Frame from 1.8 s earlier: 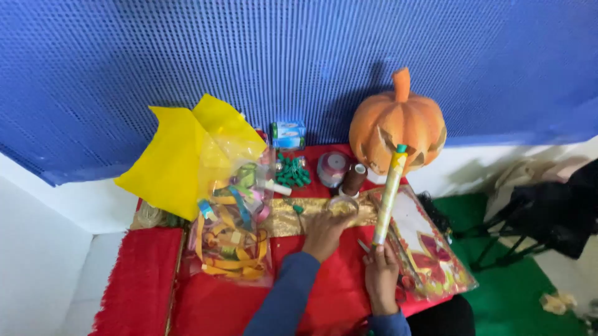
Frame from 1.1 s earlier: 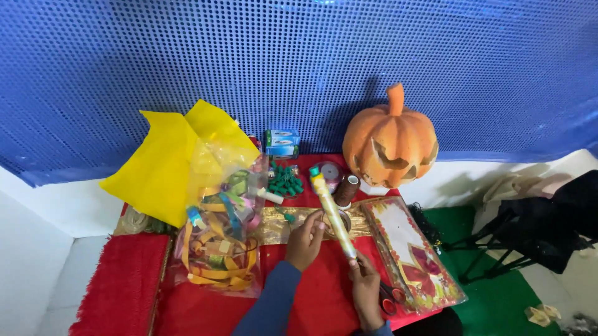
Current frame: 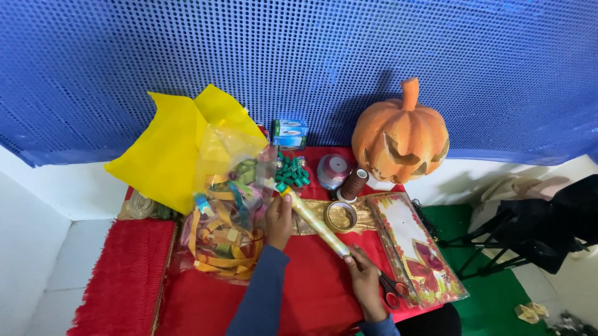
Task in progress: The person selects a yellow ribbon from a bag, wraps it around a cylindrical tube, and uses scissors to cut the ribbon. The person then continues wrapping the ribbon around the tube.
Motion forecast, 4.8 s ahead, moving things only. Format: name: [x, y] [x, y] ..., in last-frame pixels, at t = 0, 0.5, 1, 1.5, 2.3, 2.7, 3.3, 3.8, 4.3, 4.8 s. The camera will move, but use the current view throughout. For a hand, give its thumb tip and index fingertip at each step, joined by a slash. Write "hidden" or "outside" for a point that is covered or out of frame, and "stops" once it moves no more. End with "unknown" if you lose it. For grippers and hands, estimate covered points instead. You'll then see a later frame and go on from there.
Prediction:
left hand: [287, 197]/[289, 211] [276, 200]/[284, 215] [294, 201]/[296, 205] [283, 201]/[302, 189] [294, 209]/[300, 189] [295, 208]/[300, 200] [280, 199]/[300, 202] [282, 201]/[302, 190] [295, 197]/[298, 195] [297, 196]/[291, 205]
right hand: [346, 256]/[344, 246] [347, 257]/[344, 246] [346, 257]/[343, 247] [348, 256]/[345, 246] [345, 257]/[347, 244] [345, 258]/[346, 245] [344, 258]/[346, 244] [349, 255]/[346, 245] [359, 251]/[352, 239] [349, 256]/[347, 246]

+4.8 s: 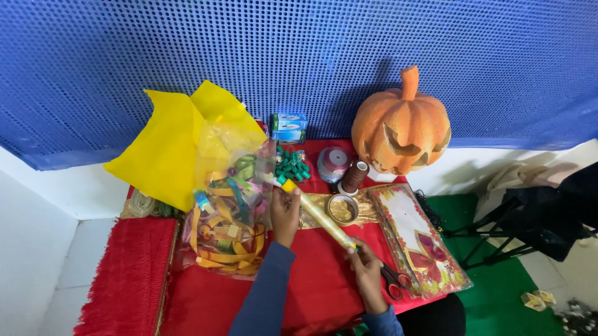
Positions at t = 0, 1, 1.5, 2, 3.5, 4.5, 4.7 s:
gold cylindrical tube with green tips: [320, 216] [322, 222] [323, 229] [311, 233] [317, 237] stops
clear plastic bag of ribbons: [230, 208] [230, 208] [232, 201] [233, 203] [236, 218] [240, 218] [241, 218]
left hand: [297, 190]/[291, 199] [300, 195]/[299, 195] [278, 239]/[257, 217] [251, 252]/[213, 231] [215, 265]/[214, 235] [210, 260]/[208, 242] [211, 259]/[210, 241]
right hand: [351, 248]/[349, 238] [341, 255]/[342, 247] [353, 260]/[355, 248] [343, 255]/[346, 241] [288, 175]/[269, 175] [266, 191]/[266, 191] [268, 186]/[270, 183]

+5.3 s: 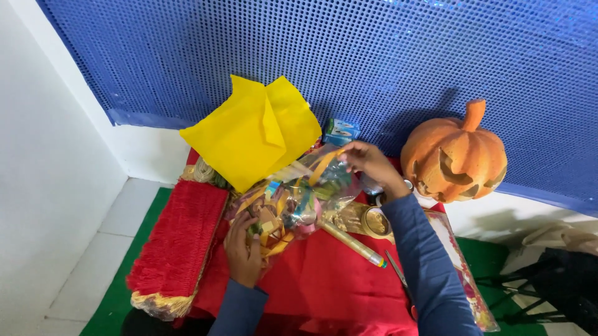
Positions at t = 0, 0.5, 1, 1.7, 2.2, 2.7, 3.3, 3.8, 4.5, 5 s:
yellow ribbon strip: [324, 163] [347, 148] [427, 157] [345, 294] [365, 311] [348, 284] [331, 278] [314, 270] [285, 282] [284, 284]
left hand: [255, 234]/[257, 220] [251, 233]/[257, 221] [234, 242]/[250, 227] [351, 316]/[358, 318] [320, 307]/[312, 320] [251, 272]/[248, 268] [223, 256]/[219, 254] [212, 255]/[193, 242] [351, 286]/[358, 280] [351, 288]/[345, 290]
right hand: [342, 159]/[339, 155] [379, 134]/[377, 134] [502, 158]/[500, 158] outside [421, 312]/[419, 311] [449, 302]/[450, 298] [442, 296]/[439, 295] [428, 294]/[425, 284] [369, 275]/[369, 269] [379, 276]/[377, 268]

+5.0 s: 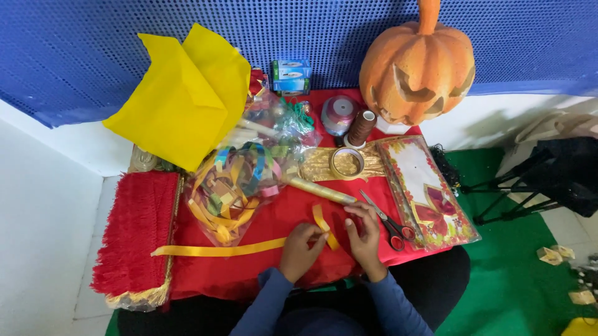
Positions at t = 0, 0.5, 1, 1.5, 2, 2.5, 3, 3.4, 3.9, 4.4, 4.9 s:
yellow ribbon strip: [260, 246] [260, 247] [260, 247] [261, 247] [261, 246] [261, 246] [229, 271] stops
left hand: [327, 235]/[322, 238] [328, 236]/[324, 238] [327, 236]/[325, 233] [327, 238]/[324, 236] [324, 239]/[317, 241] [321, 236]/[314, 237] [270, 220]/[260, 204] [274, 221]/[271, 220] [275, 221]/[270, 218] [276, 220]/[272, 215] [275, 220]/[270, 213]
right hand: [349, 218]/[346, 210] [329, 229]/[328, 218] [329, 228]/[325, 222] [334, 222]/[331, 220] [340, 216]/[338, 217] [342, 214]/[339, 211] [292, 192]/[289, 186] [285, 194]/[276, 191] [277, 193]/[278, 191] [384, 151]/[384, 151] [368, 162]/[368, 166]

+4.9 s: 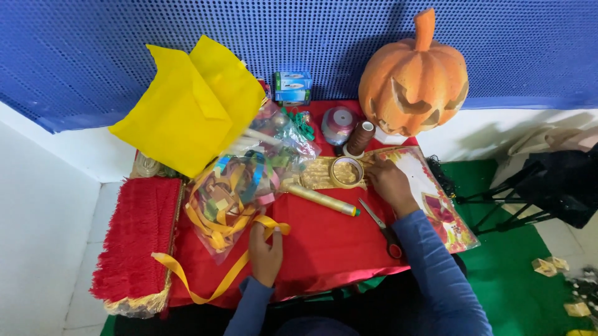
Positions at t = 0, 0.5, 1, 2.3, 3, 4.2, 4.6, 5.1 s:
right hand: [368, 171]/[367, 175] [366, 173]/[367, 171] [371, 170]/[372, 168] [415, 186]/[414, 181] [439, 202]/[437, 198] [376, 200]/[378, 198] [381, 201]/[381, 196] [383, 199]/[384, 196]

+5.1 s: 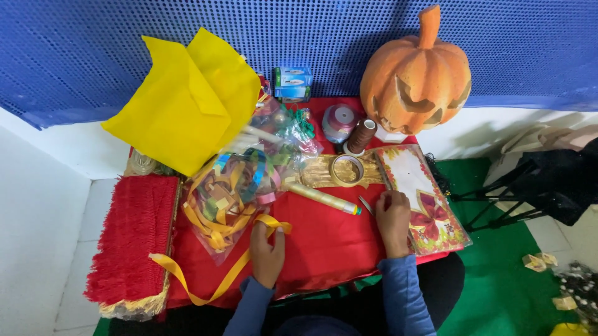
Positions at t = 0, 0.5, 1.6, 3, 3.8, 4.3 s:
yellow ribbon strip: [229, 278] [229, 278] [234, 279] [260, 280] [274, 297] [367, 272]
left hand: [279, 228]/[273, 216] [279, 228]/[273, 218] [304, 246]/[299, 241] [336, 291]/[328, 290] [334, 302]/[330, 302] [319, 296]/[316, 297]
right hand: [384, 197]/[384, 195] [385, 196]/[385, 186] [385, 197]/[384, 194] [347, 261]/[342, 258] [382, 241]/[380, 238] [458, 234]/[455, 237]

